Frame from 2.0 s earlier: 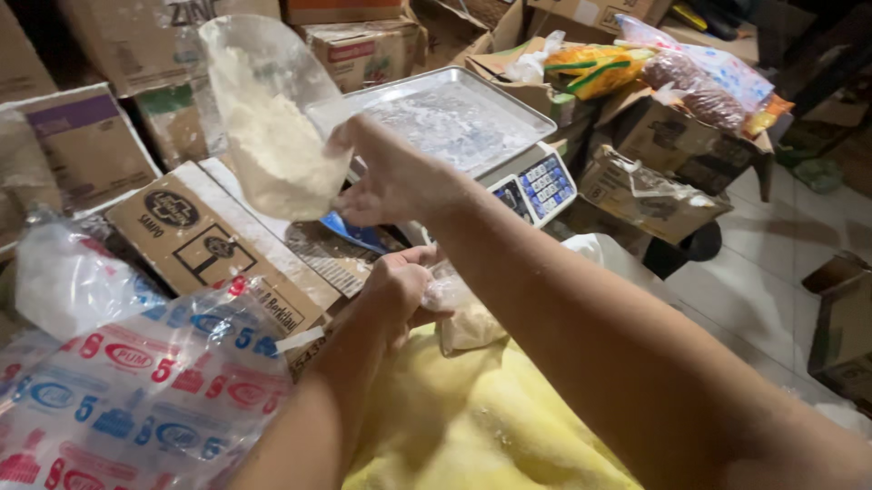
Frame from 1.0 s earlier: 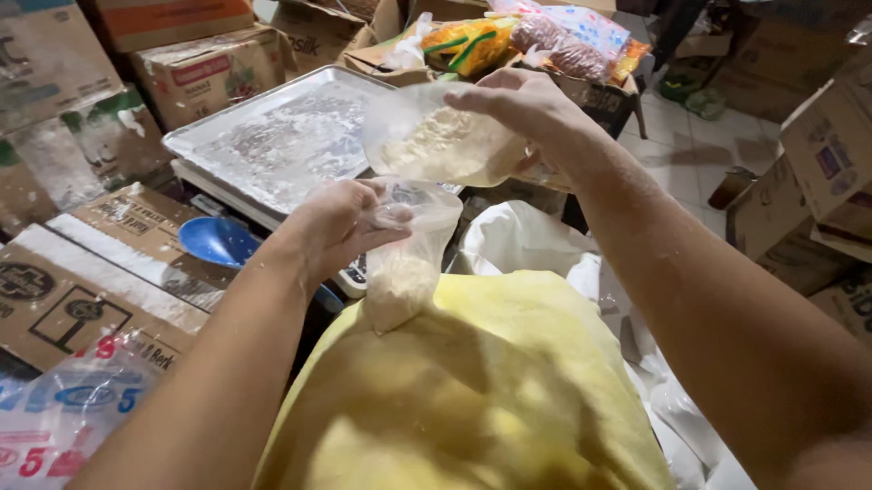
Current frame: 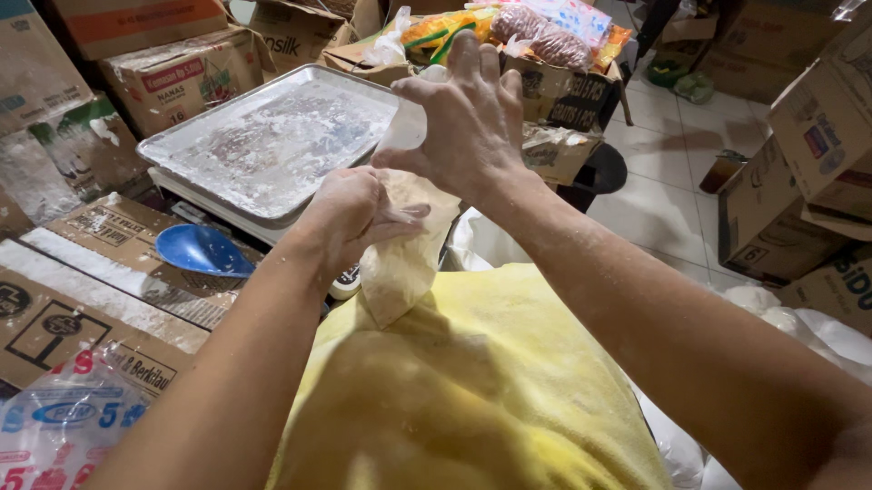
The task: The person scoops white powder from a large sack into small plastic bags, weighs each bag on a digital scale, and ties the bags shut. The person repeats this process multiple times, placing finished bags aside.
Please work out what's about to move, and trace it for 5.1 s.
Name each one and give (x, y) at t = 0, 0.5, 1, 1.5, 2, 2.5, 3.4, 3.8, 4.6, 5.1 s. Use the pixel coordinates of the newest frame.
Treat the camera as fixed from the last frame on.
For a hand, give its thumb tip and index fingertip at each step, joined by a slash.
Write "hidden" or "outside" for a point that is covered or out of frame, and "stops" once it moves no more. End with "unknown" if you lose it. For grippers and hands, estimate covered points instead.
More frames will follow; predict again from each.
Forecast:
clear plastic scoop: (409, 129) (426, 128) (467, 146) (485, 198) (482, 153) (393, 77) (438, 155) (467, 180) (457, 249) (443, 264)
small plastic bag of powder: (403, 256) (403, 260) (404, 254) (399, 252) (394, 190) (291, 143) (262, 138) (265, 128) stops
left hand: (383, 198)/(407, 179) (379, 204)/(408, 178) (375, 204)/(401, 178) (372, 207)/(396, 165) (372, 134)/(389, 69) (248, 96)/(261, 27) (309, 209)/(292, 195) (312, 185)/(297, 174) (367, 282)/(325, 243) (437, 265)/(417, 243)
right hand: (379, 169)/(400, 85) (389, 164)/(406, 75) (484, 115)/(512, 89) (527, 204)/(477, 236) (507, 175)/(433, 187) (427, 100)/(365, 105) (473, 172)/(434, 176) (500, 198)/(467, 200) (457, 230)/(500, 209) (444, 242)/(478, 246)

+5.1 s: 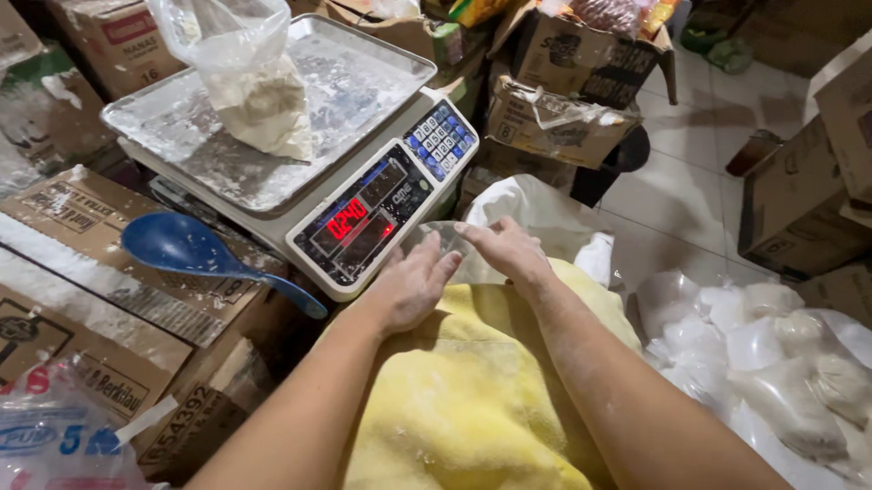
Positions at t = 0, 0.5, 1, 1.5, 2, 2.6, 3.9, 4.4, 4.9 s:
clear plastic scoop: (456, 249) (448, 248) (469, 243) (515, 210) (566, 221) (553, 237) hidden hidden hidden
large white sack: (545, 225) (545, 225) (545, 225) (541, 222) (555, 204) (564, 189) (549, 179) (532, 182) (531, 181)
left hand: (453, 255)/(430, 226) (406, 230)/(358, 189) (444, 223)/(451, 225) (472, 198)/(473, 186) (495, 202)/(492, 186) (513, 208)/(509, 188) (515, 198)/(523, 161) (496, 196)/(496, 159) (495, 202)/(493, 157)
right hand: (459, 227)/(495, 230) (463, 222)/(501, 225) (479, 208)/(519, 217) (529, 176)/(543, 200) (589, 196)/(600, 214) (556, 238)/(589, 233) (496, 276)/(519, 266) (495, 285)/(512, 277) (502, 264)/(514, 260)

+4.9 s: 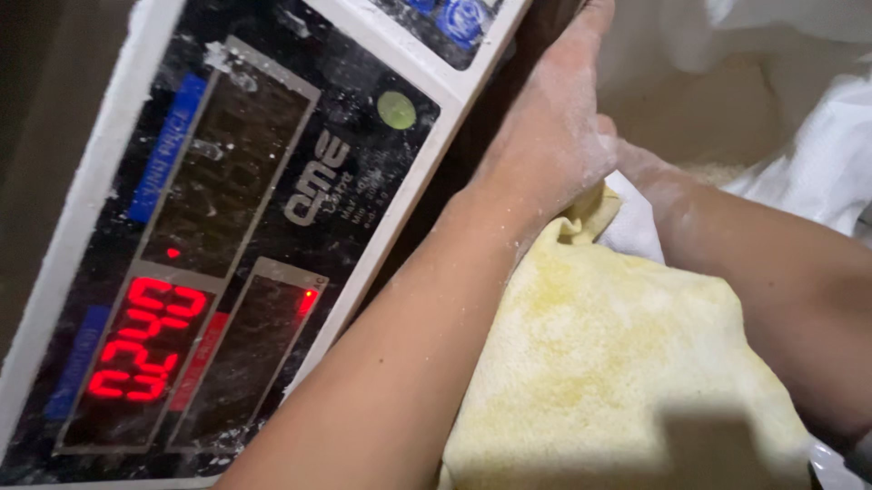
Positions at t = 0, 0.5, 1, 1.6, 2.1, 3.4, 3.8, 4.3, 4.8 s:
clear plastic scoop: hidden hidden hidden (633, 180) (673, 118) hidden hidden hidden hidden
large white sack: (729, 109) (737, 123) (710, 107) (729, 103) outside (745, 360) stops
left hand: (594, 140)/outside (597, 136)/(625, 4) (606, 140)/(621, 2) (589, 126)/(588, 17) (706, 225)/(700, 111) unknown
right hand: (586, 174)/(608, 157) (612, 134)/(624, 124) (559, 158)/(563, 151) (589, 150)/(580, 147) (728, 148)/(725, 136) unknown

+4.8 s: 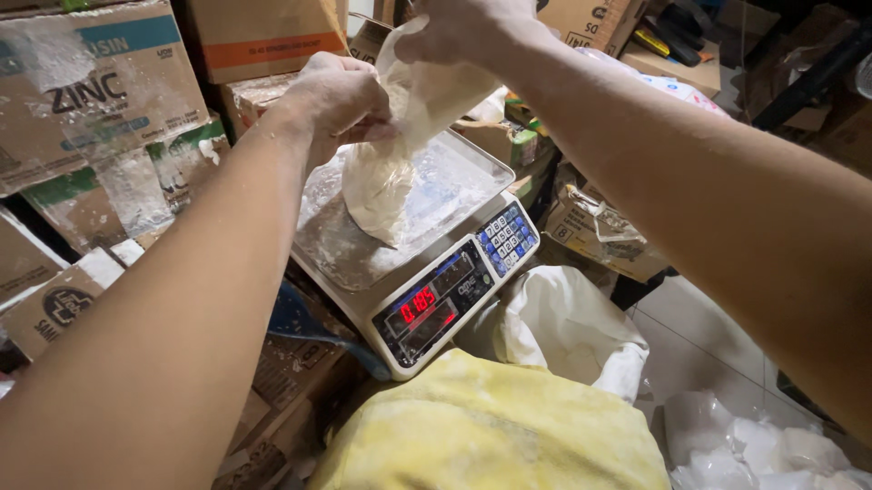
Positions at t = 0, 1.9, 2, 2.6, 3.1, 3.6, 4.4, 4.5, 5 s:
clear plastic scoop: (433, 82) (429, 71) (437, 64) (455, 96) (472, 117) (486, 121) (432, 83) (428, 80) (466, 96)
small plastic bag of powder: (377, 177) (378, 173) (382, 167) (381, 170) (381, 176) (374, 176) (377, 167) (377, 165) (375, 152)
left hand: (385, 106)/(387, 99) (369, 102)/(384, 71) (372, 90)/(390, 57) (373, 86)/(357, 43) (333, 101)/(318, 68) (306, 126)/(301, 97) (326, 139)/(325, 118) (327, 140)/(326, 118) (337, 136)/(333, 117)
right hand: (408, 56)/(426, 26) (442, 31)/(471, 5) (446, 31)/(474, 5) (490, 63)/(505, 72) (509, 61)/(542, 78) (520, 84)/(548, 95) (495, 65)/(520, 49) (495, 60)/(517, 46) (509, 72)/(529, 81)

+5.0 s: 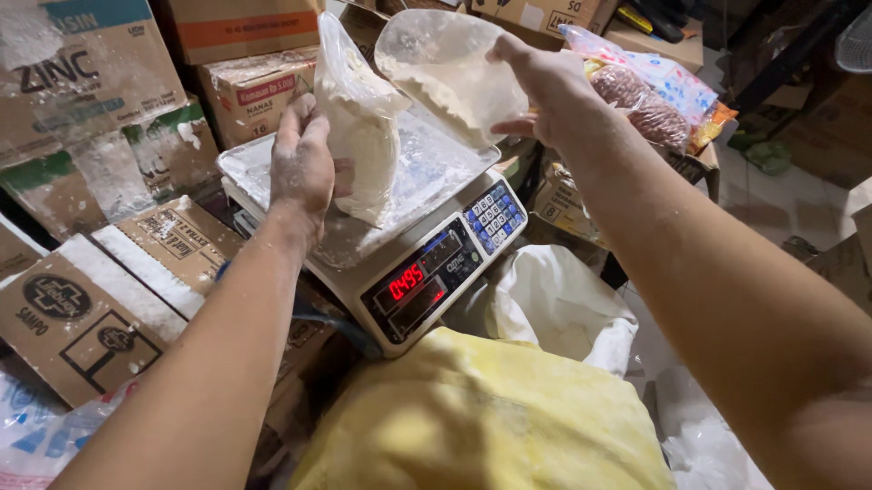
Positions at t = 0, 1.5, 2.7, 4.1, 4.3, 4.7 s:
clear plastic scoop: (450, 75) (79, 267) (73, 250) stops
small plastic bag of powder: (358, 133) (359, 134) (375, 150) (360, 117) stops
left hand: (319, 116)/(314, 98) outside (359, 59)/(316, 62) outside outside outside
right hand: (492, 49)/(512, 60) (142, 293)/(154, 286) (411, 76)/(408, 81) (433, 3)/outside outside (399, 90)/(410, 50)

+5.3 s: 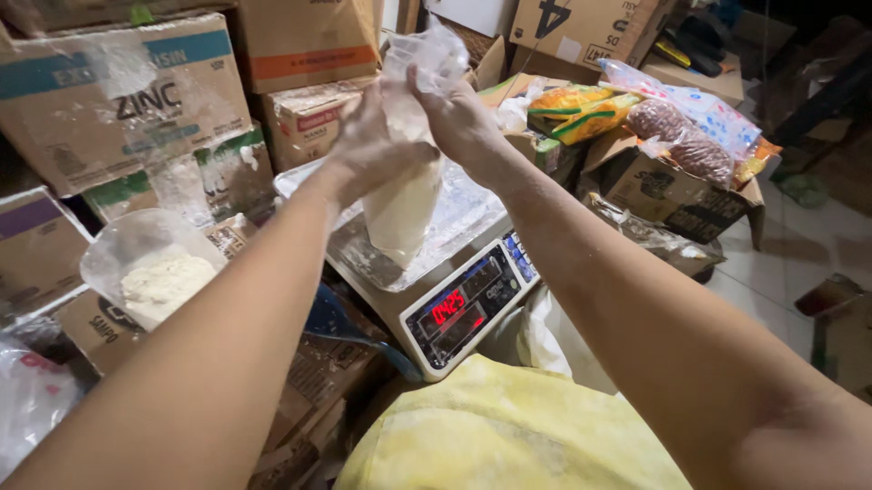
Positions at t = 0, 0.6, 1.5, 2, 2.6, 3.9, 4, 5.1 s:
small plastic bag of powder: (406, 184) (408, 196) (407, 218) (407, 237) (416, 262) (587, 255) (578, 225) (430, 318)
left hand: (431, 145)/(383, 69) (412, 118)/(424, 117) (444, 169)/(429, 138) (428, 163)/(428, 112) (476, 188)/(471, 190) (493, 170)/(489, 177) (494, 166)/(495, 167) (455, 252)/(449, 245)
right hand: (417, 76)/(403, 94) (425, 114)/(422, 53) (415, 90)/(443, 74) (391, 101)/(377, 50) (450, 153)/(471, 139) (495, 240)/(493, 210) (476, 235)/(478, 212) (472, 229)/(461, 254)

